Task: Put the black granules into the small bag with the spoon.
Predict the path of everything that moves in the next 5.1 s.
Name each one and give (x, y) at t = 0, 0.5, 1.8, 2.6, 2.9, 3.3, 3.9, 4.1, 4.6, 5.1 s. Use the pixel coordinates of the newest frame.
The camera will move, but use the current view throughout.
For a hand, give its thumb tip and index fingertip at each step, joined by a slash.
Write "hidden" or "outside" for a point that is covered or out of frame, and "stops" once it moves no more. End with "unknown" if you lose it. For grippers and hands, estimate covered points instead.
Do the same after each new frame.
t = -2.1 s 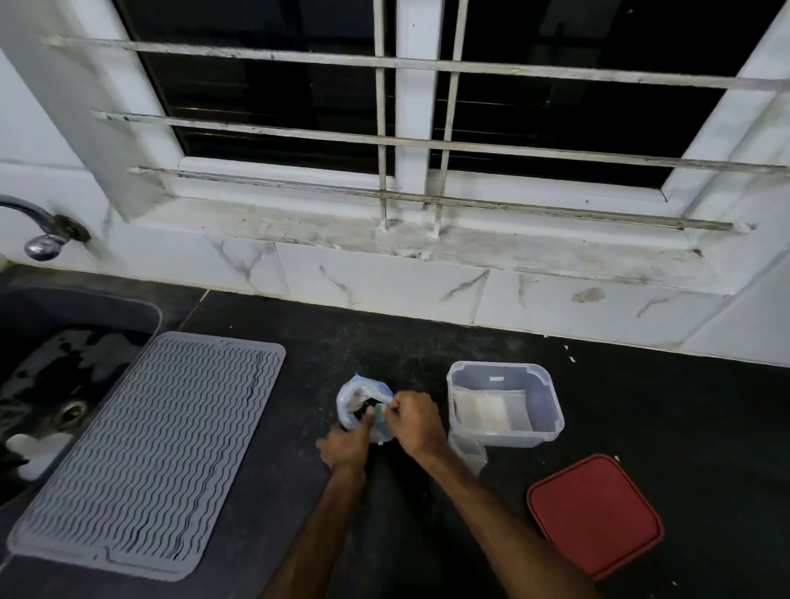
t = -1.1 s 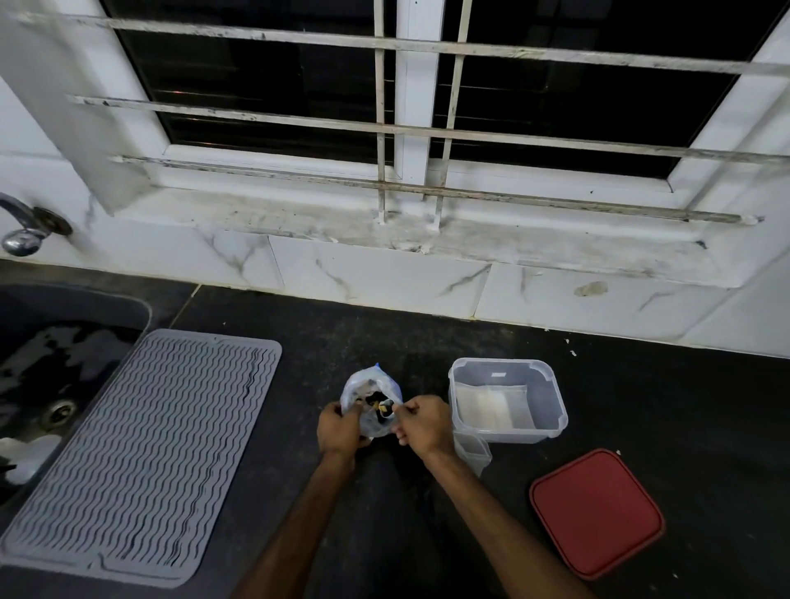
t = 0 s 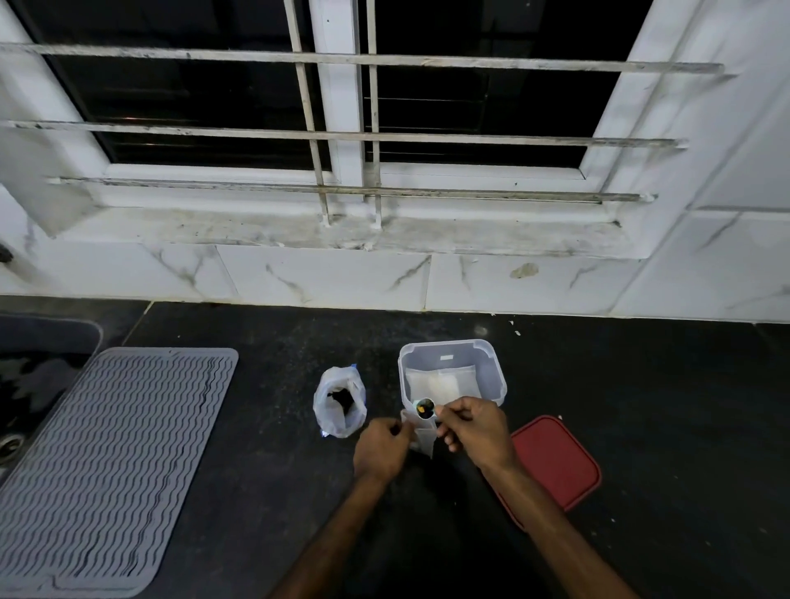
light blue measuring spoon: (430, 410) (426, 421) (429, 413) (346, 396) (346, 399) (345, 400) (355, 395) (353, 409) stops
left hand: (411, 420)/(415, 445) (407, 423)/(411, 444) (408, 422)/(406, 441) (338, 400)/(330, 416) (317, 410)/(316, 408) (327, 396)/(323, 399) (330, 403)/(330, 406) (333, 406)/(329, 402) (327, 405)/(329, 403) (321, 406)/(324, 405)
right hand: (438, 410)/(441, 423) (430, 425)/(432, 420) (440, 414)/(438, 419) (355, 393)/(356, 396) (360, 395)/(362, 399) (362, 404)/(355, 413) (365, 400)/(363, 406) (362, 415)/(360, 425) (365, 420)/(354, 430) (367, 413)/(358, 419)

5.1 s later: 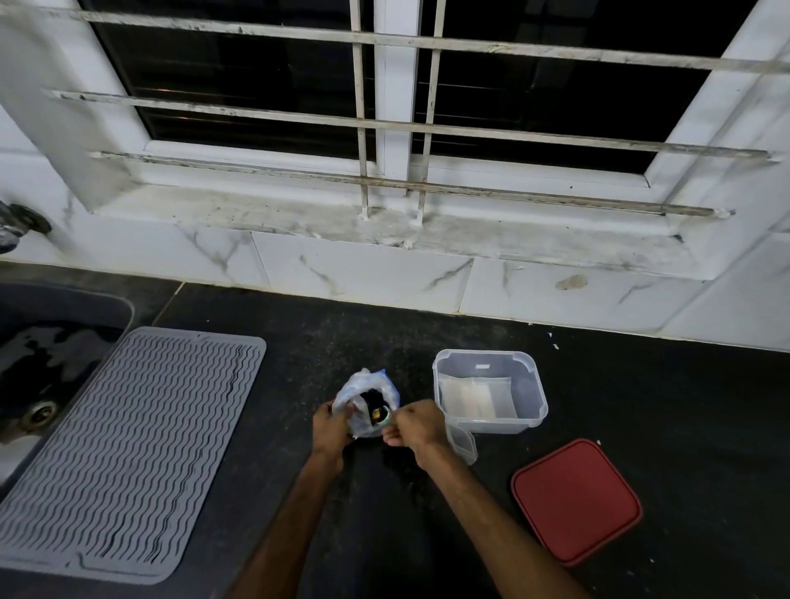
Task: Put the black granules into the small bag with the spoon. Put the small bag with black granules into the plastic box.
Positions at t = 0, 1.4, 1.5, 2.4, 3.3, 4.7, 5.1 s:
light blue measuring spoon: (384, 416) (481, 450) (479, 454) (481, 437) (583, 484) stops
small clear zip bag: (462, 443) (463, 459) (461, 464) (450, 450) (472, 464) (478, 444) (471, 432)
left hand: (350, 409)/(352, 407) (452, 460)/(458, 456) (450, 463)/(458, 458) (441, 451)/(447, 445) (474, 455)/(459, 429) (469, 429)/(465, 426) (476, 431)/(475, 424)
right hand: (397, 421)/(387, 427) (494, 456)/(486, 457) (485, 451)/(478, 452) (486, 448)/(485, 450) (504, 452)/(503, 439) (481, 431)/(482, 427) (481, 424)/(481, 427)

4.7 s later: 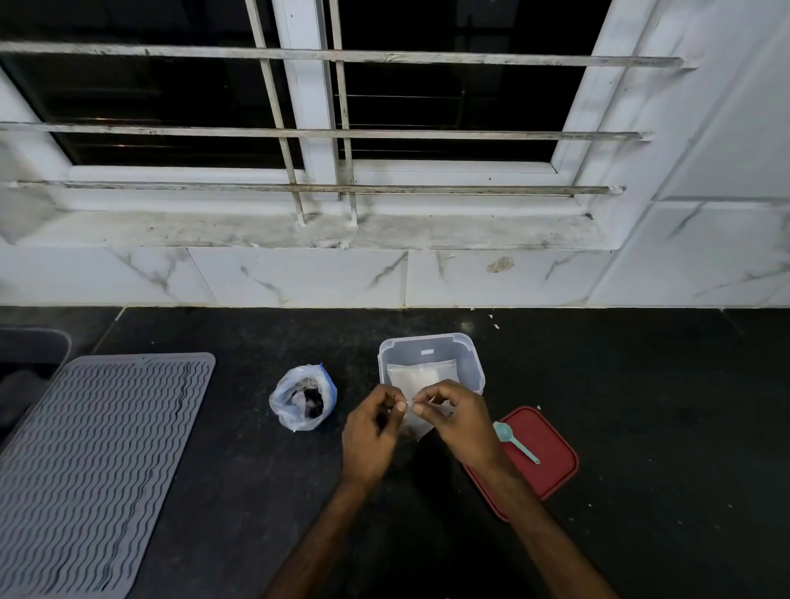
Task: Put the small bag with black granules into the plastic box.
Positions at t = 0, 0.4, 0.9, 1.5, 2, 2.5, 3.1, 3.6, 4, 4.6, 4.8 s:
small clear zip bag: (415, 417) (410, 408) (419, 442) (407, 428) stops
left hand: (403, 403)/(402, 403) (412, 406)/(411, 400) (401, 425)/(402, 429) (388, 423)/(389, 422) (397, 455)/(392, 438) (381, 442)/(381, 414) (363, 410)/(365, 390) (364, 410)/(365, 391) (369, 399)/(370, 383) (378, 345)/(379, 339) (373, 331)/(365, 351)
right hand: (417, 405)/(417, 401) (418, 400)/(418, 402) (429, 414)/(428, 418) (427, 415)/(429, 409) (419, 440)/(429, 425) (429, 365)/(427, 371) (409, 380)/(404, 364) (411, 380)/(413, 375) (414, 368)/(412, 365) (401, 354)/(380, 347) (403, 359)/(374, 341)

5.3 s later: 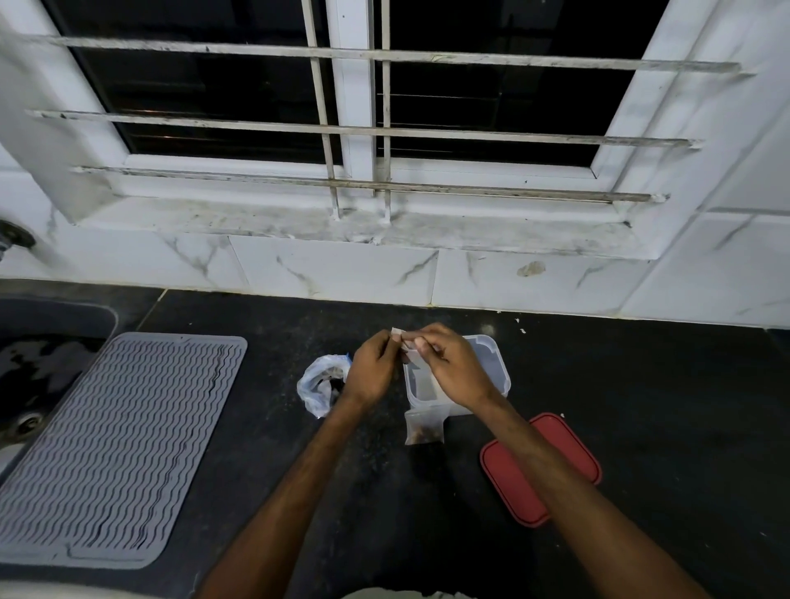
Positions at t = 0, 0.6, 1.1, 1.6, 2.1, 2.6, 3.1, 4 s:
small clear zip bag: (411, 352) (418, 364) (419, 364) (409, 365) (409, 360) (432, 358) (421, 377) (408, 373)
left hand: (397, 334)/(404, 353) (409, 360)/(398, 371) (435, 391)/(414, 338) (421, 376)/(402, 343) (428, 369)/(410, 342) (393, 373)/(390, 360) (394, 372)/(396, 355) (426, 394)/(408, 353)
right hand: (415, 341)/(401, 333) (419, 351)/(422, 339) (429, 347)/(433, 343) (410, 354)/(420, 333) (409, 348)/(411, 329) (446, 344)/(444, 348) (430, 371)/(425, 368) (430, 390)/(415, 392)

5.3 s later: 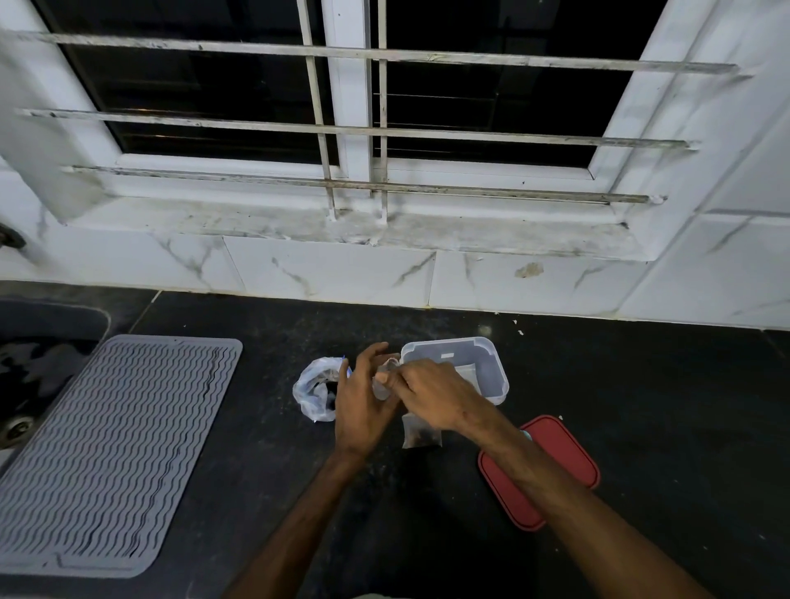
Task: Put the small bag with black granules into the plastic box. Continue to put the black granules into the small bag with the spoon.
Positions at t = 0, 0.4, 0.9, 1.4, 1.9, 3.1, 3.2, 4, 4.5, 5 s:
light blue measuring spoon: hidden hidden hidden hidden (525, 442) (339, 400) (338, 401) (335, 405) stops
white-blue plastic bag of black granules: (317, 389) (317, 389) (317, 389) (317, 389) (317, 389) (326, 411) stops
small clear zip bag: (385, 380) (385, 394) (419, 440) (428, 443) (422, 434) stops
left hand: (402, 382)/(388, 349) (410, 390)/(377, 342) (436, 457)/(396, 395) (430, 461)/(403, 410) (401, 447)/(366, 408) (313, 404)/(319, 405) (319, 394)/(323, 407) (311, 399)/(316, 399) stops
right hand: (379, 374)/(393, 393) (397, 396)/(390, 391) (425, 432)/(412, 431) (439, 408)/(425, 409) (525, 447)/(541, 449) (348, 412)/(353, 402) (347, 408)/(353, 403) (337, 409)/(338, 424) stops

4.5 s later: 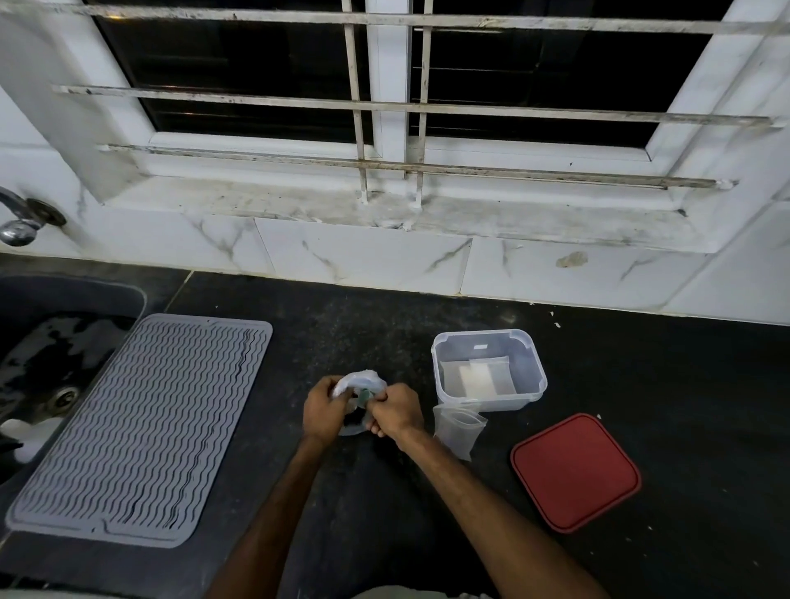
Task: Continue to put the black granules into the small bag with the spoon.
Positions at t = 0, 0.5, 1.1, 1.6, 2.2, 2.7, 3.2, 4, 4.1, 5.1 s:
light blue measuring spoon: (365, 396) (365, 395) (369, 398) (368, 399) (369, 395) (376, 411) (372, 401) (399, 385) (413, 378) (476, 415)
small clear zip bag: (458, 432) (458, 432) (458, 432) (458, 432) (458, 432) (458, 432) (458, 432) (458, 432) (458, 432) (471, 441)
left hand: (348, 388)/(349, 384) (343, 385)/(347, 384) (342, 397)/(354, 385) (350, 391)/(347, 383) (336, 386)/(330, 387) (343, 388)/(341, 390) (337, 389)/(331, 384) (344, 377)/(339, 374) (352, 383)/(339, 371) (463, 430)/(464, 423)
right hand: (372, 402)/(369, 414) (372, 400)/(369, 414) (373, 399)/(372, 411) (371, 404)/(371, 419) (384, 411)/(383, 399) (375, 412)/(377, 427) (378, 401)/(378, 418) (406, 384)/(406, 394) (422, 380)/(421, 390) (485, 418)/(489, 427)

